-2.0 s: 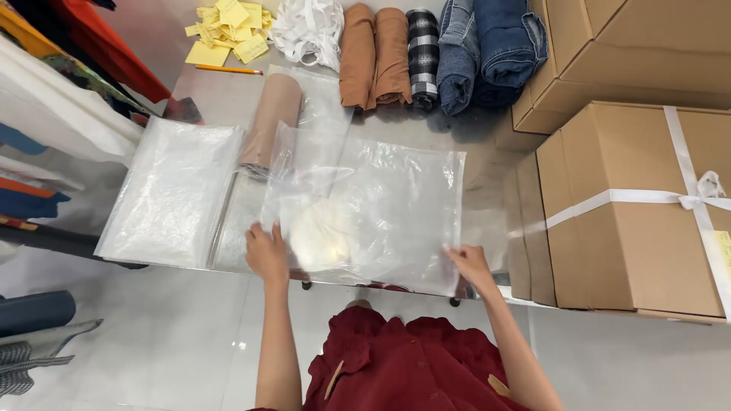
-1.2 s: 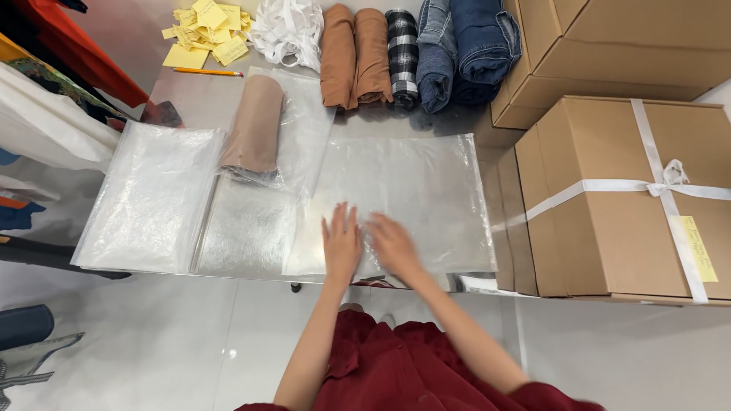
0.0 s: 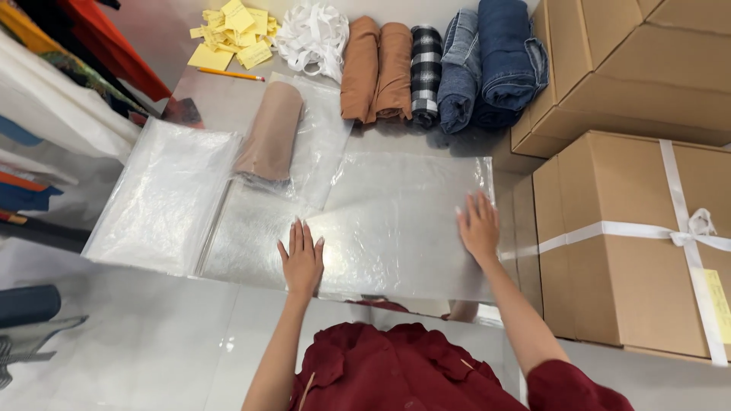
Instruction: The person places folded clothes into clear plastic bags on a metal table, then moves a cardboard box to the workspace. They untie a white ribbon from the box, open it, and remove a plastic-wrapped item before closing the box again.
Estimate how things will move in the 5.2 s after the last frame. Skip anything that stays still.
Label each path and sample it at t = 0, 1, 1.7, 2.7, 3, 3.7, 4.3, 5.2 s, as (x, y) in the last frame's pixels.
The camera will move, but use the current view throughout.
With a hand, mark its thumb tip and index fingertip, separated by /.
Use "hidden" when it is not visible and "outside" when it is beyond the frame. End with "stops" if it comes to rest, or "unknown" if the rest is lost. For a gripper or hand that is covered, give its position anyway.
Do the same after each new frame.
clear plastic bag: (402, 226) (403, 225) (411, 222) (443, 222) (446, 225) (453, 232) (431, 233) (153, 203)
left hand: (322, 238)/(307, 225) (341, 168)/(327, 155) (324, 188)/(307, 172) (489, 226)/(480, 229) (427, 224)/(426, 209) (411, 223)/(396, 210) (401, 216)/(397, 212) (133, 186)/(126, 179)
right hand: (458, 211)/(467, 194) (369, 203)/(372, 181) (408, 198)/(416, 181) (499, 217)/(479, 224) (471, 229)/(474, 228) (495, 240)/(503, 241) (464, 241)/(467, 244) (208, 205)/(216, 208)

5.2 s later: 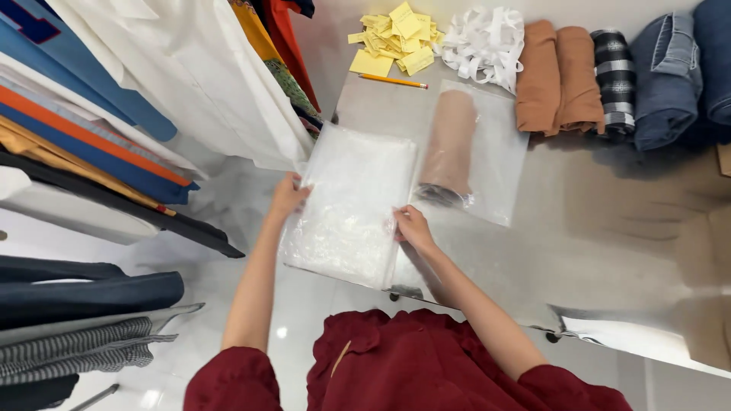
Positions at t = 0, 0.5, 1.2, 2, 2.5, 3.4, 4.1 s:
clear plastic bag: (477, 152) (477, 152) (477, 152) (465, 147) (488, 186) (537, 232) (559, 246)
rolled tan garment: (449, 146) (449, 146) (449, 146) (441, 142) (461, 178) (594, 250) (633, 265)
left hand: (311, 188)/(302, 180) (321, 190)/(310, 176) (326, 192)/(321, 177) (408, 179)/(402, 170) (473, 201)/(432, 194) (627, 272)/(607, 257) (462, 226)/(452, 222)
right hand: (393, 211)/(394, 214) (389, 211)/(394, 218) (373, 219)/(385, 196) (493, 207)/(496, 213) (515, 245)/(517, 251) (598, 247)/(575, 244) (652, 284)/(633, 276)

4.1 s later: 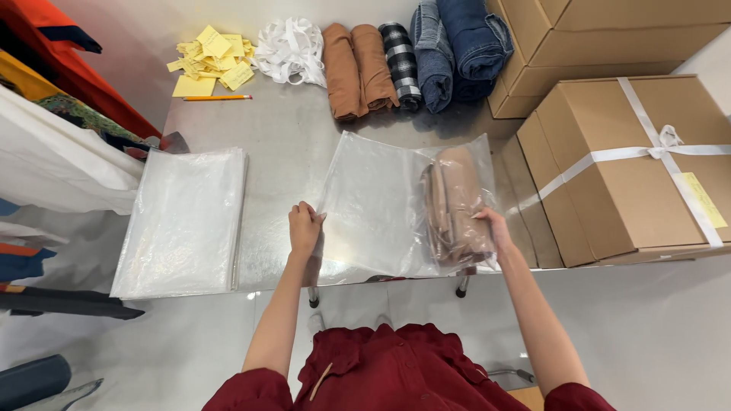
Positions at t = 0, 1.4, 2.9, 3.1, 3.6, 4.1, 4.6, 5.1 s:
clear plastic bag: (405, 208) (422, 191) (421, 202) (424, 203) (424, 205) (402, 217) (397, 220) (399, 212)
rolled tan garment: (459, 205) (461, 197) (461, 197) (461, 197) (461, 197) (461, 197) (457, 199) (433, 191)
left hand: (324, 215)/(313, 214) (407, 204)/(407, 207) (356, 190)/(366, 207) (349, 187)/(356, 208) (367, 205)/(371, 202) (392, 196)/(408, 205) (440, 192)/(437, 202) (437, 179)/(437, 186)
right hand: (477, 217)/(467, 215) (404, 215)/(401, 214) (358, 219)/(365, 214) (371, 207)/(377, 199) (372, 212)/(374, 202) (404, 190)/(402, 174) (476, 182)/(476, 186) (477, 171)/(481, 172)

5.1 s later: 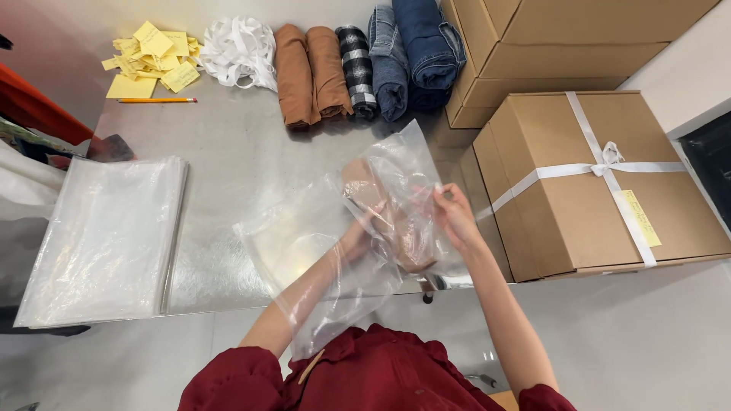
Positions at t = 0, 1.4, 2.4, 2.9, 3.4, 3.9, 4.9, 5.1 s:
clear plastic bag: (354, 234) (380, 220) (340, 183) (338, 182) (345, 209) (364, 204) (365, 211) (363, 211)
rolled tan garment: (386, 215) (248, 177) (335, 51) (327, 53) stops
left hand: (391, 203)/(394, 207) (231, 143)/(239, 160) (251, 96)/(267, 99) (276, 150)/(267, 142) (295, 176)/(289, 162) (334, 204)/(321, 188) (316, 228)/(302, 214) (316, 228)/(303, 215)
right hand: (436, 191)/(440, 192) (357, 169)/(363, 155) (324, 53)/(347, 45) (325, 123)/(330, 112) (401, 166)/(415, 151) (358, 209)/(361, 190) (448, 232)/(453, 213) (408, 216)/(410, 199)

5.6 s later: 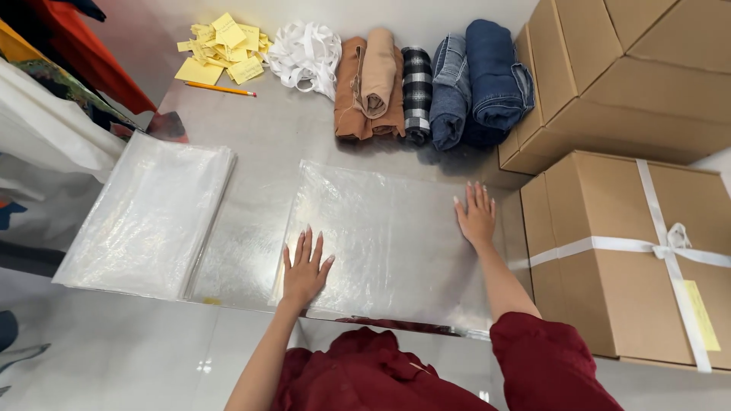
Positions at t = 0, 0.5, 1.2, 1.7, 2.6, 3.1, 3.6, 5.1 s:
clear plastic bag: (388, 245) (388, 244) (408, 257) (433, 251) (440, 255) (439, 253) (438, 251) (431, 248)
left hand: (335, 256)/(323, 235) (332, 254)/(321, 234) (345, 221)/(334, 216) (459, 259)/(458, 252) (419, 267)/(420, 247) (426, 270)/(425, 248) (427, 269)/(428, 249) (415, 265)/(410, 241)
right hand: (454, 199)/(467, 184) (474, 244)/(481, 229) (482, 284)/(476, 271) (476, 262)/(472, 262) (480, 271)/(484, 274) (483, 275)/(493, 269) (454, 252)/(466, 236) (453, 254)/(465, 237)

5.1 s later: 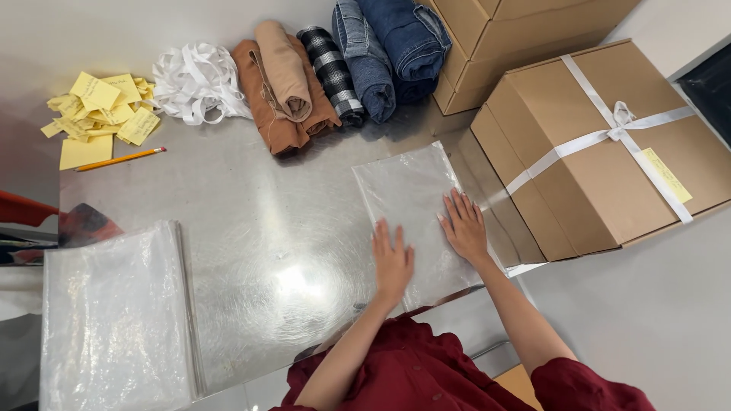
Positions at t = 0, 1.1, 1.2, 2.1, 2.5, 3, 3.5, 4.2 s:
clear plastic bag: (420, 224) (372, 302) (365, 311) (27, 368) (85, 357) (75, 352) (65, 345) (56, 345)
left hand: (413, 246)/(397, 225) (331, 307)/(329, 307) (326, 316)/(324, 314) (28, 373)/(9, 362) (66, 337)/(41, 331) (59, 323)/(60, 316) (92, 328)/(79, 313) (77, 360)/(71, 342)
right hand: (440, 217)/(443, 196) (402, 268)/(417, 264) (397, 272)/(410, 265) (167, 286)/(176, 276) (186, 298)/(195, 296) (181, 298)/(189, 296) (134, 284)/(142, 252) (91, 389)/(94, 350)

